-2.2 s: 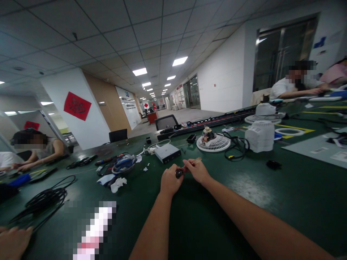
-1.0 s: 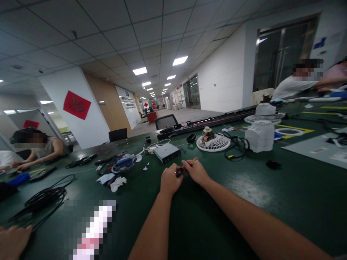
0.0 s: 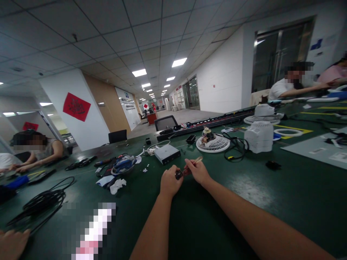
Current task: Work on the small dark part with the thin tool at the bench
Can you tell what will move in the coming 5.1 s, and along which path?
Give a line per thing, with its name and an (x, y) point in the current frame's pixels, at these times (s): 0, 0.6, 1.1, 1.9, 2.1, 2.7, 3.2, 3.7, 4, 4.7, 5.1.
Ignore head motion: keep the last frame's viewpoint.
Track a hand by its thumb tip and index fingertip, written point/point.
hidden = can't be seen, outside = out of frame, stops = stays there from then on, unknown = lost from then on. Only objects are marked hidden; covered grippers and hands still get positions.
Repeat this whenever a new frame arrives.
left hand: (181, 176)/(180, 173) (182, 177)/(181, 174) (182, 177)/(181, 174) (181, 177)/(181, 174) (182, 178)/(181, 173) (177, 175)/(176, 168) (180, 175)/(181, 170) (181, 175)/(180, 166) (180, 175)/(182, 167) (180, 173)/(182, 165) (177, 173)/(176, 163)
right hand: (184, 159)/(185, 167) (183, 161)/(184, 170) (183, 162)/(183, 171) (182, 162)/(184, 170) (183, 162)/(185, 170) (185, 178)/(187, 174) (183, 169)/(189, 168) (183, 170)/(189, 169) (183, 172)/(187, 167) (185, 163)/(186, 166) (187, 161)/(186, 164)

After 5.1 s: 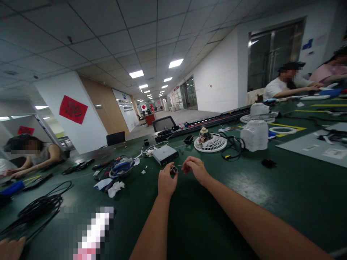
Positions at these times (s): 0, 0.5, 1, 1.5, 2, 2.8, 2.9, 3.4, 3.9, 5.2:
small dark part: (173, 171) (178, 173) stops
left hand: (175, 174)/(174, 163) (179, 176)/(179, 166) (179, 177)/(181, 169) stops

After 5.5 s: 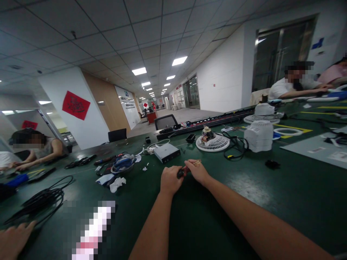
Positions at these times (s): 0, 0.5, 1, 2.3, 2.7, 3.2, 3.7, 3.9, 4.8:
thin hand tool: (192, 165) (193, 164) (193, 165) (194, 164) (192, 164) (192, 164) (187, 171) (187, 170) (190, 161)
left hand: (182, 175)/(183, 168) (182, 175)/(183, 168) (182, 176)/(183, 168) (183, 176)/(184, 167) (183, 176)/(184, 169) (175, 174)/(177, 168) (177, 173)/(180, 167) (178, 174)/(180, 167) (180, 172)/(180, 164)
right hand: (184, 161)/(186, 169) (186, 159)/(187, 167) (185, 161)/(186, 169) (185, 160)/(187, 168) (184, 161)/(186, 168) (187, 159)/(187, 166) (184, 177)/(183, 175) (186, 176)/(185, 175) (182, 168)/(188, 166)

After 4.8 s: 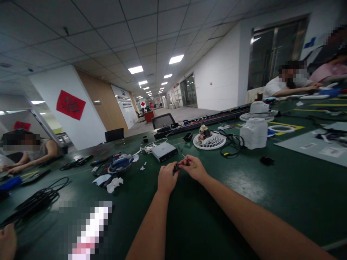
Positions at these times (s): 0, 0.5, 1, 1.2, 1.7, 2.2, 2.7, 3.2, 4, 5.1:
right hand: (179, 166)/(186, 165) (181, 167)/(184, 165) (185, 153)/(182, 163) (182, 155)/(182, 165) (184, 154)/(183, 165) (183, 154)/(183, 165) (182, 155)/(182, 165) (182, 156)/(183, 165) (181, 157)/(181, 165) (180, 159)/(180, 167)

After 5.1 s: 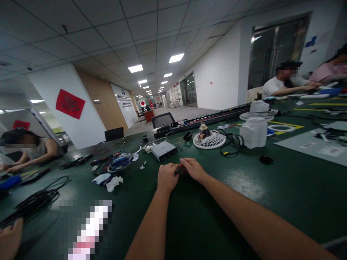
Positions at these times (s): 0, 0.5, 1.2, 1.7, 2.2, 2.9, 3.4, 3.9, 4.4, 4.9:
thin hand tool: (187, 163) (190, 159) (191, 157) (187, 164) (186, 163) (188, 159) (189, 160) (193, 159) (189, 161) (189, 159)
left hand: (177, 172)/(179, 166) (174, 171)/(178, 164) (175, 171)/(177, 164) (175, 172)/(177, 164) (175, 172)/(176, 164) (180, 174)/(178, 160) (179, 174)/(182, 160) (181, 175)/(186, 162) (179, 170)/(179, 160) (177, 169)/(177, 159)
right hand: (180, 158)/(180, 167) (184, 154)/(182, 158) (187, 157)/(190, 161) (184, 174)/(185, 169) (182, 172)/(185, 167) (181, 167)/(188, 165) (182, 170)/(186, 166) (184, 167)/(190, 166) (180, 161)/(184, 164) (182, 153)/(181, 162)

